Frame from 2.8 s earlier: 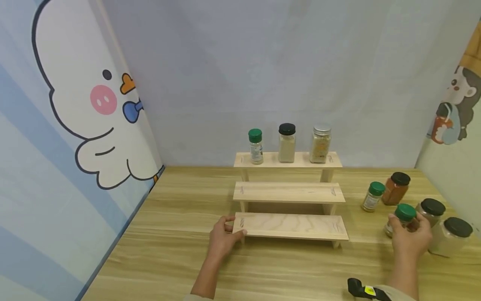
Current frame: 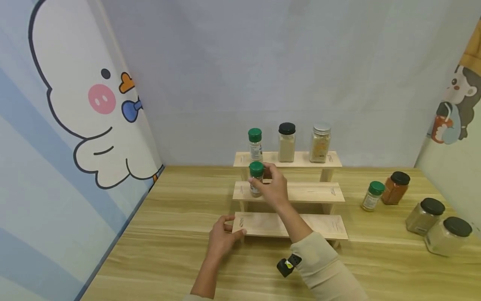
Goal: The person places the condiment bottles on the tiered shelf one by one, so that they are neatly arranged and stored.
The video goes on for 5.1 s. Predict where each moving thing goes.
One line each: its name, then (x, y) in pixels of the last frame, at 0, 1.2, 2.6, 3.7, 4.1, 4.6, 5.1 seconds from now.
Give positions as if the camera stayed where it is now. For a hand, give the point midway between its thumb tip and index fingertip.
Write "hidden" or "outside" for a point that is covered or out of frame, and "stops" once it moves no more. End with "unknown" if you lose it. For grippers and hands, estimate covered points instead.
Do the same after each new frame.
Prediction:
right hand: (251, 170) (254, 171) (322, 184) (365, 188) (364, 187) (363, 185) (356, 183)

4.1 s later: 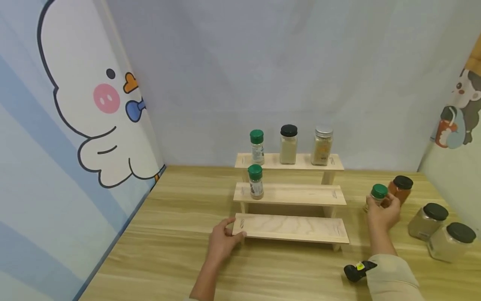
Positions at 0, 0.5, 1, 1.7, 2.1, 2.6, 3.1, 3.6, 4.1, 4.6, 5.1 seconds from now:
small green-capped spice bottle: (377, 196) (375, 196) (369, 193) (321, 186) (302, 182) (290, 182) stops
right hand: (366, 190) (365, 188) (357, 186) (314, 180) (295, 175) (284, 174) (283, 175) (296, 182) (314, 188) (334, 192) (353, 201)

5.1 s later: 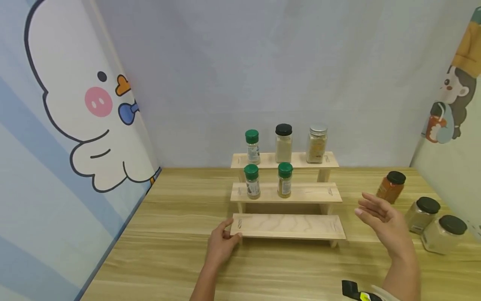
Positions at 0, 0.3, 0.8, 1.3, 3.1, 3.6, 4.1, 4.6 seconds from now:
black-lidded jar of cream powder: (443, 234) (443, 234) (443, 234) (443, 234) (447, 231) (435, 224) (418, 212) (388, 198)
right hand: (349, 198) (363, 202) (390, 209) (427, 216) (435, 219) (426, 215) (407, 204) (381, 191)

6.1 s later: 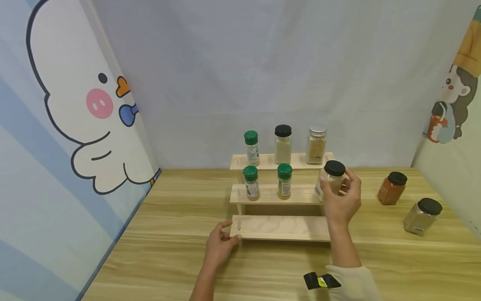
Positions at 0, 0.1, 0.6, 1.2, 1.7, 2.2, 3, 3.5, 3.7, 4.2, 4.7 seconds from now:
black-lidded jar of cream powder: (330, 181) (329, 180) (318, 177) stops
right hand: (326, 171) (323, 171) (312, 169) (312, 170) (310, 170) (317, 179) (351, 190) (372, 196) (384, 199) (410, 203) (418, 203)

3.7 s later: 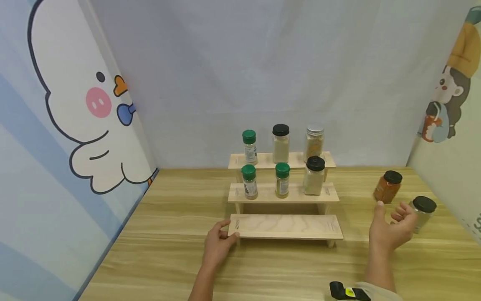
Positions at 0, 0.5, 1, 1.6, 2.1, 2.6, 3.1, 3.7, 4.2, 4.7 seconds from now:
black-lidded jar of brown powder: (420, 212) (420, 212) (419, 210) (422, 214) (411, 220) (402, 218) (383, 216) (360, 213) (335, 213) (307, 215)
right hand: (380, 198) (405, 202) (413, 201) (413, 205) (403, 208) (394, 204) (376, 200) (354, 200) (329, 201) (302, 203)

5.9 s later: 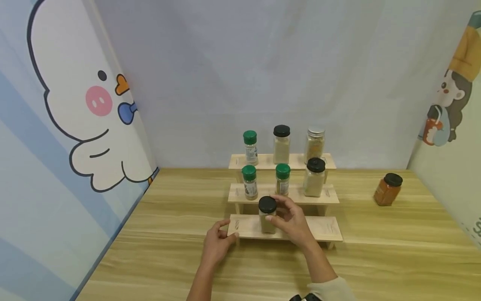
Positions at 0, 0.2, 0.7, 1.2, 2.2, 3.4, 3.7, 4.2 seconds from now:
right hand: (265, 204) (266, 204) (269, 207) (292, 207) (347, 205) (384, 184) (382, 180) (381, 180)

